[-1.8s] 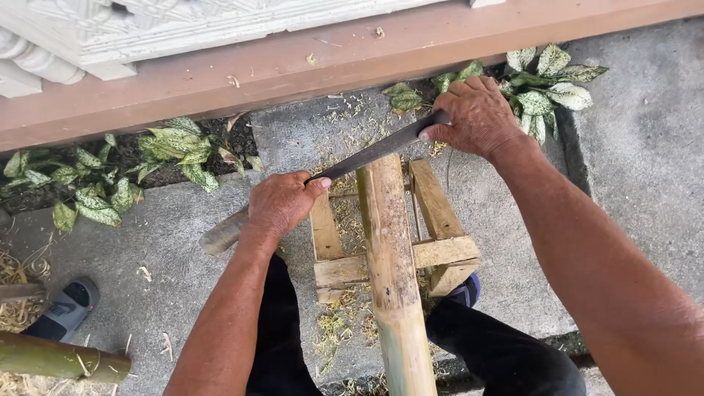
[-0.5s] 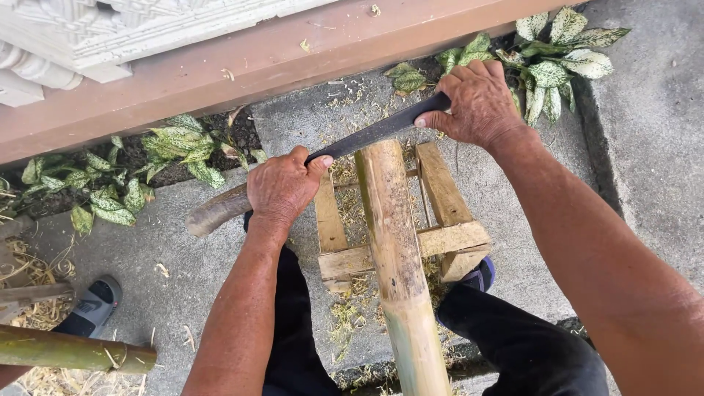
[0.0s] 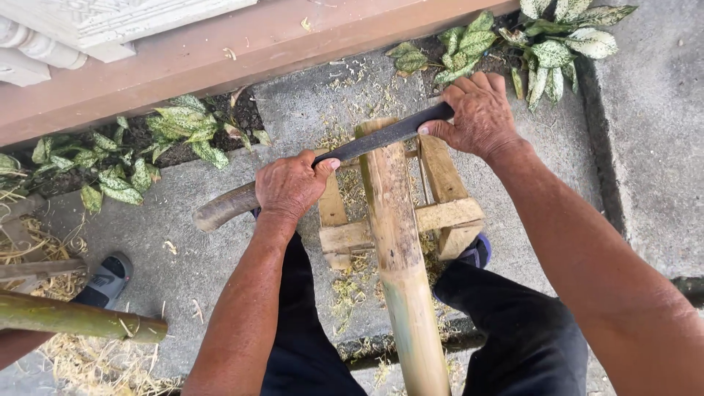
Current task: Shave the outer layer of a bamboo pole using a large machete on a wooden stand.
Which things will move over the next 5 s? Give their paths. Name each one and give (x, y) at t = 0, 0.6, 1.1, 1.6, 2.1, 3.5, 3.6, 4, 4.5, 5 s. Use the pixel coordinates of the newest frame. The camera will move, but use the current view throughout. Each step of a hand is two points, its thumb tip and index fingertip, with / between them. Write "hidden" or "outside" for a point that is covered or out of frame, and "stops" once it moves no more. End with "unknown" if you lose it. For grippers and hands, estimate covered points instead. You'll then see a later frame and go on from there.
large machete with wooden handle: (345, 152) (367, 254) (352, 230) (344, 129) (343, 124) (362, 284) (360, 266) (351, 156) (347, 127) (353, 151)
left hand: (338, 162)/(313, 169) (357, 266)/(333, 265) (346, 241)/(325, 242) (336, 140)/(313, 152) (335, 133)/(311, 145) (357, 288)/(332, 289) (352, 274)/(329, 276) (341, 164)/(320, 177) (340, 136)/(314, 148) (344, 160)/(319, 170)
right hand: (418, 138)/(449, 109) (437, 243)/(467, 222) (430, 218)/(456, 193) (421, 114)/(454, 89) (419, 111)/(450, 72) (443, 281)/(465, 251) (440, 267)/(464, 239) (430, 142)/(460, 122) (426, 114)/(457, 97) (427, 139)/(457, 111)

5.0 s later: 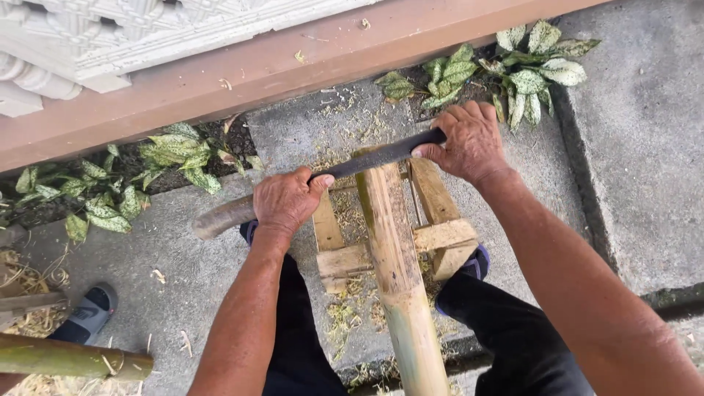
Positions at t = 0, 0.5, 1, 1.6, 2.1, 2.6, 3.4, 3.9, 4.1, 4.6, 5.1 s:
large machete with wooden handle: (341, 171) (355, 267) (336, 161) (340, 239) (353, 262) (344, 248) (320, 164) (343, 261) (335, 219) (342, 258) (347, 284)
left hand: (333, 179)/(309, 189) (344, 274)/(319, 286) (328, 169)/(303, 176) (332, 245)/(310, 259) (350, 273)/(322, 283) (330, 256)/(313, 264) (315, 178)/(296, 194) (330, 269)/(311, 276) (328, 230)/(305, 239) (333, 266)/(311, 276) (336, 291)/(315, 292)
right hand: (412, 158)/(439, 132) (433, 255)/(457, 235) (409, 149)/(436, 125) (417, 221)/(448, 210) (434, 256)/(458, 228) (424, 230)/(450, 213) (396, 147)/(427, 129) (422, 248)/(442, 223) (409, 202)/(435, 182) (412, 241)/(442, 223) (419, 284)/(438, 246)

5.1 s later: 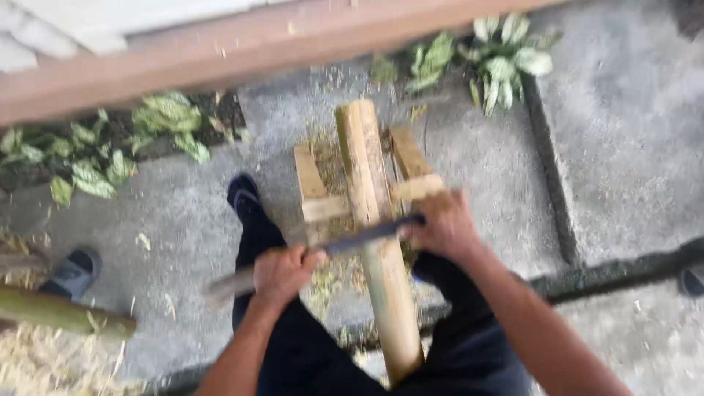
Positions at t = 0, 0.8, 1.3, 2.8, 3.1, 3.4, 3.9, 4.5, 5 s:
large machete with wooden handle: (332, 246) (331, 213) (342, 237) (330, 230) (334, 249) (330, 235) (303, 301) (250, 335) (264, 333)
left hand: (322, 255)/(302, 259) (324, 221)/(300, 229) (333, 248)/(309, 256) (324, 238)/(304, 248) (325, 252)/(310, 258) (323, 249)/(302, 258) (284, 338)/(271, 349) (251, 365)/(254, 374) unknown
right hand: (397, 241)/(414, 208) (403, 210)/(421, 186) (412, 223)/(427, 207) (395, 208)/(414, 185) (398, 227)/(418, 207) (393, 221)/(414, 201) (399, 218)/(405, 183) (415, 294)/(416, 275) (417, 252)/(409, 230)

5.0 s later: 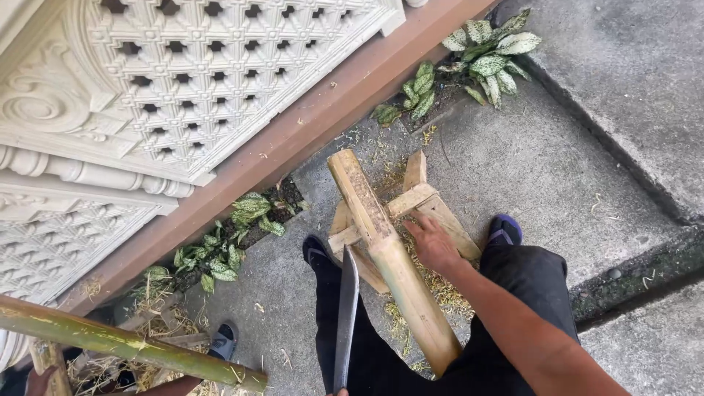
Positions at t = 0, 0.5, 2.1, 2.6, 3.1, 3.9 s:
large machete with wooden handle: (329, 355) (341, 353) hidden hidden (336, 344) (323, 334)
right hand: (418, 243)/(406, 226) (429, 266)/(426, 260) (305, 174)/(293, 151) (344, 141)/(351, 145) (471, 213)/(457, 212) (496, 188)/(465, 190)

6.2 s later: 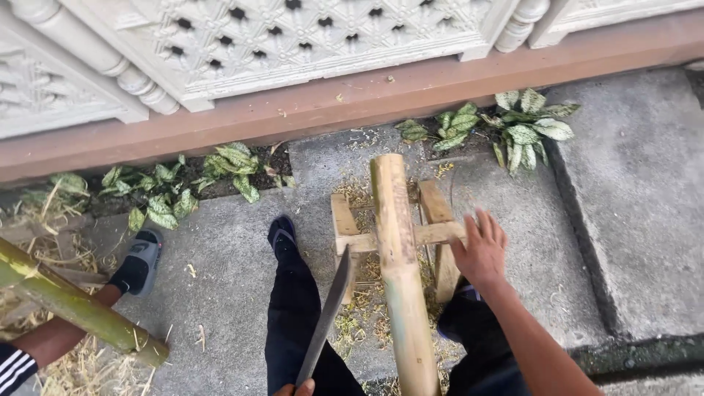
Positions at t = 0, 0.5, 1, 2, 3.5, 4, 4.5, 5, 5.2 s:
large machete with wooden handle: hidden (304, 329) (295, 342) (296, 342) (306, 333) (296, 340) (296, 342) stops
right hand: (450, 237)/(467, 214) (495, 285)/(508, 270) (509, 290)/(521, 277) (484, 300)/(504, 282) (514, 289)/(531, 271) (501, 288)/(516, 272) (512, 288)/(522, 275) stops

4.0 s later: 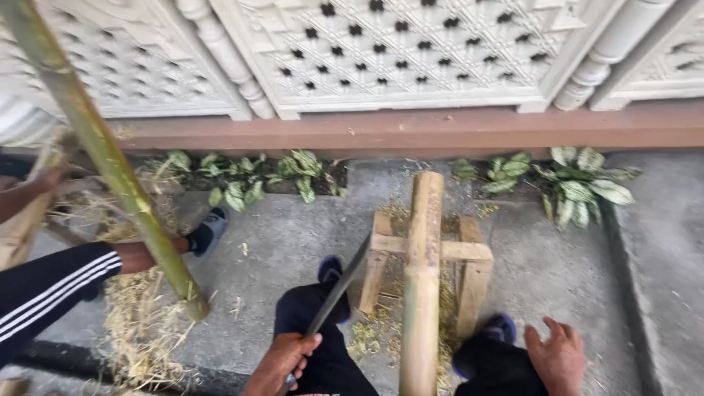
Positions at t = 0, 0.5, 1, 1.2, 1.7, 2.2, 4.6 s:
large machete with wooden handle: (322, 314) (321, 328) (323, 323) (325, 323) (322, 322) (321, 327) (344, 371)
left hand: (321, 339)/(308, 357) (317, 344)/(308, 360) (321, 342)/(309, 364) (322, 342)/(311, 364) (320, 346)/(307, 367) (317, 346)/(305, 366) outside
right hand: (531, 331)/(551, 321) (539, 328)/(554, 319) (540, 328)/(556, 319) (540, 328)/(556, 319) (540, 330)/(555, 321) (541, 330)/(557, 320) (406, 323)/(438, 305)

